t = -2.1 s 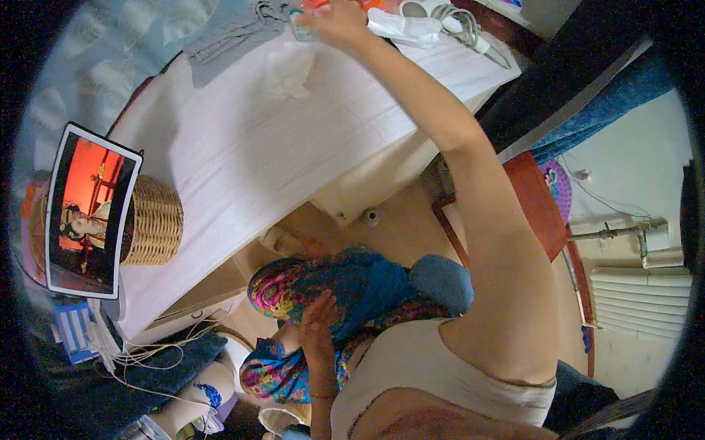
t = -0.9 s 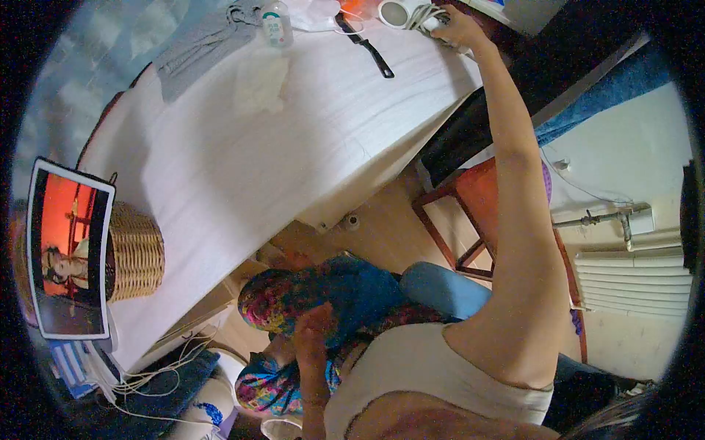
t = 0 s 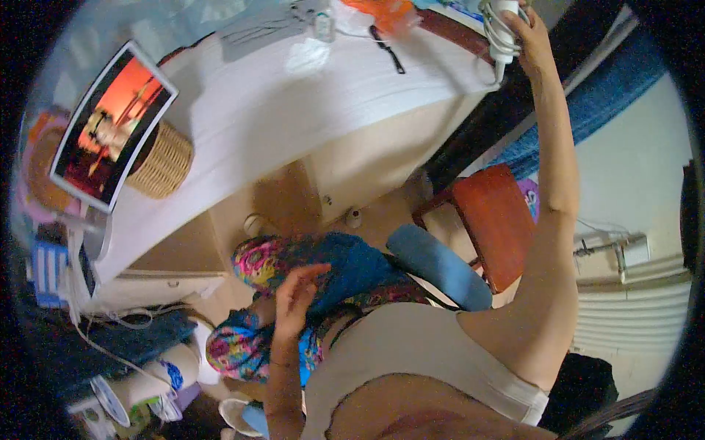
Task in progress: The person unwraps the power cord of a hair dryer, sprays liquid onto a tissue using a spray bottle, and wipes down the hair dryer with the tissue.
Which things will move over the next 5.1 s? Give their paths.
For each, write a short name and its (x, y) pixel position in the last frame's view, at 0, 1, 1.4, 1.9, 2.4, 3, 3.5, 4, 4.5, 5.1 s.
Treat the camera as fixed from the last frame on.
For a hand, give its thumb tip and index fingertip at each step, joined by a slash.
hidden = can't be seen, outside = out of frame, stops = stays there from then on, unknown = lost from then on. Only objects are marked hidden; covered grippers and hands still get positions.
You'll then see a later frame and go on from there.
white hair dryer with cord: (501, 24) (176, 403) outside outside outside outside outside outside (274, 411) (286, 425)
left hand: (315, 283)/(320, 269) outside/(225, 436) outside/(247, 426) outside/(266, 437) outside/(266, 436) outside/(264, 418) outside/(286, 436) outside/(289, 421) (296, 415)/(287, 401) (326, 435)/(288, 422)
right hand: (509, 15)/(505, 5) (254, 432)/(194, 407) outside (357, 432)/(299, 423) (355, 418)/(314, 416) outside (347, 437)/outside (343, 438)/outside (317, 412)/(293, 410) (343, 421)/(342, 421)

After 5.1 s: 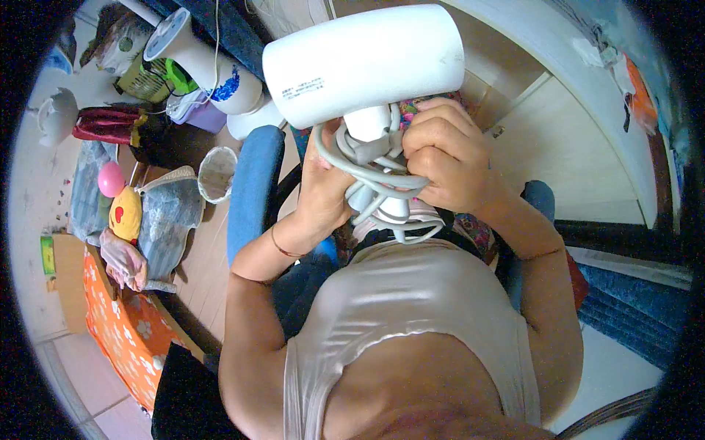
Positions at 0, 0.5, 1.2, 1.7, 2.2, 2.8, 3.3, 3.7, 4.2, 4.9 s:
white hair dryer with cord: (366, 88) (378, 88) (298, 80) (253, 81) (258, 90) (390, 164) (411, 161) (403, 167) (399, 158) (342, 88)
left hand: (370, 151)/(349, 107) (313, 119)/(367, 96) (278, 78)/(321, 67) (237, 72)/(262, 63) (244, 84)/(269, 76) (353, 146)/(347, 173) (420, 142)/(421, 132) (405, 113)/(413, 126) (400, 130)/(401, 129) (358, 91)/(367, 83)
right hand: (394, 177)/(414, 161) (396, 154)/(398, 119) (419, 172)/(426, 154) (417, 181)/(401, 116) (484, 72)/(466, 65) (463, 127)/(442, 115) (481, 126)/(456, 92) (517, 104)/(492, 97) (552, 91)/(540, 97) (585, 157)/(552, 111)

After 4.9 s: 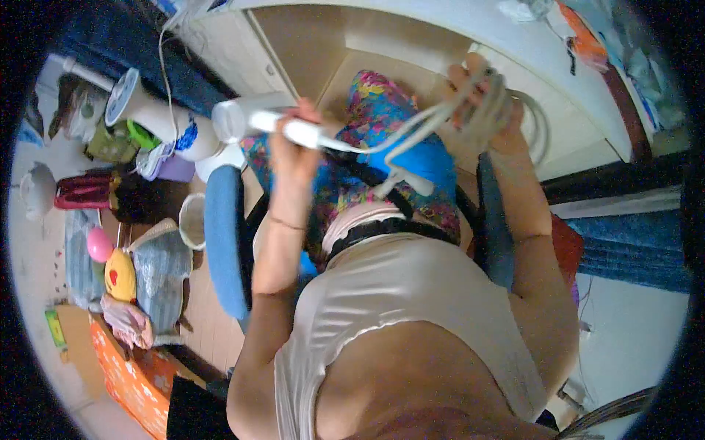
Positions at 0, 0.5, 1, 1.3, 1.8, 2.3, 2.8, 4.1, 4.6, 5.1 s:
white hair dryer with cord: (264, 119) (76, 158) (164, 55) (288, 73) (301, 86) (305, 164) (316, 109) (294, 141) (334, 108) (303, 160)
crumpled white tissue: (520, 10) (520, 10) (520, 10) (502, 12) outside (299, 102) (303, 199) (298, 110) (279, 154) (358, 65)
left hand: (289, 115)/(297, 106) (76, 148)/(74, 124) (259, 96)/(259, 56) (339, 119)/(337, 88) (333, 133)/(342, 98) (354, 151)/(336, 101) (353, 154)/(338, 113) (329, 154)/(347, 147) (323, 143)/(346, 137) (310, 170)/(320, 176)
right hand: (509, 108)/(458, 76) (360, 152)/(348, 133) (494, 4)/outside (483, 16)/(496, 15) (438, 5)/(446, 10) (346, 123)/(306, 82) (325, 215)/(312, 196) (330, 118)/(322, 112) (317, 173)/(300, 163) (379, 41)/(342, 35)

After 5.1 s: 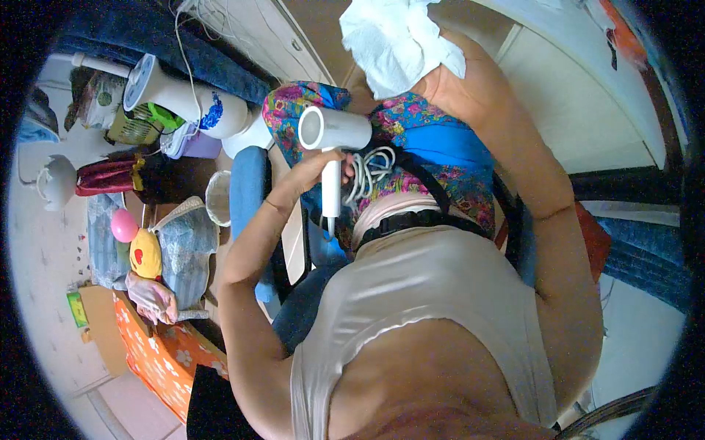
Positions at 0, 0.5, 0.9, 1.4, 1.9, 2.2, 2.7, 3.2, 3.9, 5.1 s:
white hair dryer with cord: (334, 141) (363, 137) stops
crumpled white tissue: (397, 44) (375, 63) (376, 45) (349, 65) outside outside outside (334, 28) (336, 34) (334, 41)
small clear spray bottle: hidden hidden hidden outside outside outside (385, 8) (360, 13) (363, 15) outside
left hand: (342, 152)/(352, 157) (339, 146)/(339, 145) (374, 41)/(375, 33) (351, 68)/(347, 59) outside outside outside (346, 37)/(336, 27) (315, 32)/(329, 25) (310, 34)/(326, 28)
right hand: (422, 18)/(377, 10) (392, 94)/(385, 52) outside outside outside outside (380, 24)/(357, 21) (362, 51)/(339, 14) (357, 52)/(339, 24) outside

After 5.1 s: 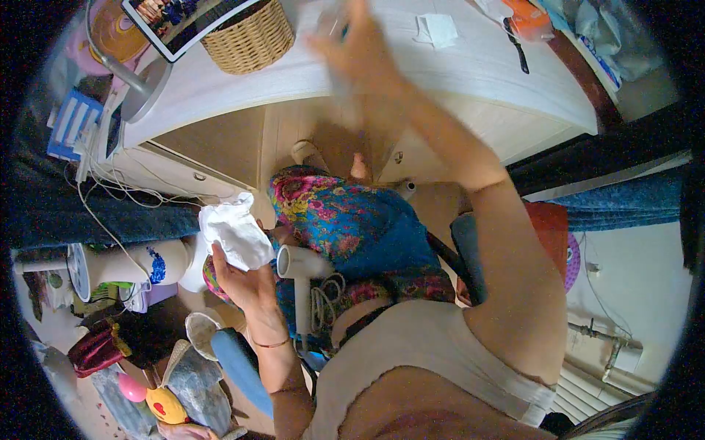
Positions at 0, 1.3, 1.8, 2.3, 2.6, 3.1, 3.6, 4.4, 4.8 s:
white hair dryer with cord: (303, 273) (303, 273) (303, 273) (300, 268) (288, 279) (285, 414) (305, 407) (304, 408) (302, 371)
crumpled white tissue: (237, 233) (254, 253) (284, 227) (296, 243) (284, 251) (290, 368) (272, 373) (283, 383) (308, 327)
left hand: (212, 242)/(221, 218) (226, 261)/(234, 232) (223, 280)/(230, 265) (309, 281)/(302, 271) (302, 294)/(291, 278) (289, 418)/(311, 400) (295, 405)/(312, 384) (296, 415)/(312, 383) (279, 389)/(324, 362)
right hand: (299, 38)/outside (364, 104)/(372, 84) (275, 209)/(272, 193) (297, 255)/(302, 243) (299, 254)/(289, 245) (310, 388)/(267, 344) (312, 370)/(293, 368) (314, 374)/(315, 369) (320, 343)/(306, 310)

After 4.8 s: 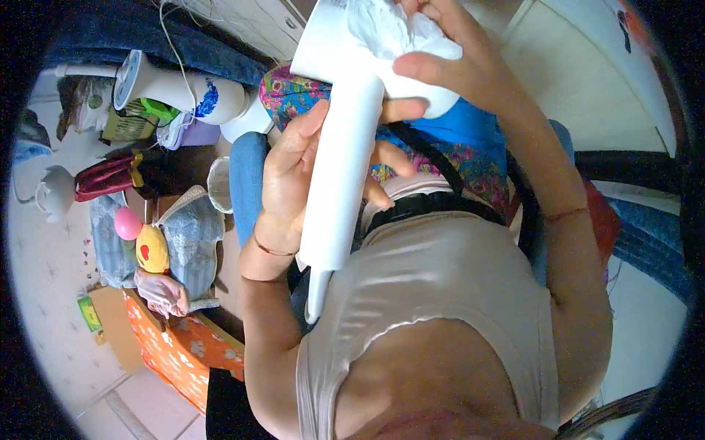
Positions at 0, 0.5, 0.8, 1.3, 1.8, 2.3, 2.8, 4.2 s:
white hair dryer with cord: (358, 77) (326, 97) (318, 125) (312, 141) (263, 166) (264, 206) (286, 178) (242, 148)
crumpled white tissue: (397, 31) (361, 50) (406, 66) (408, 52) (358, 63) (325, 96) (323, 102) (302, 170)
left hand: (306, 93)/(391, 85) (312, 116)/(296, 93) (219, 190)/(255, 50) (190, 212)/(267, 46) (126, 171)/(178, 82) (192, 219)/(239, 183) (215, 160)/(239, 151) (191, 186)/(204, 153)
right hand: (399, 61)/(406, 11) (360, 80)/(369, 44) (378, 64)/(366, 41) (402, 78)/(394, 46) (368, 129)/(361, 86) (361, 118)/(329, 102) (354, 145)/(327, 128) (347, 203)/(326, 198)

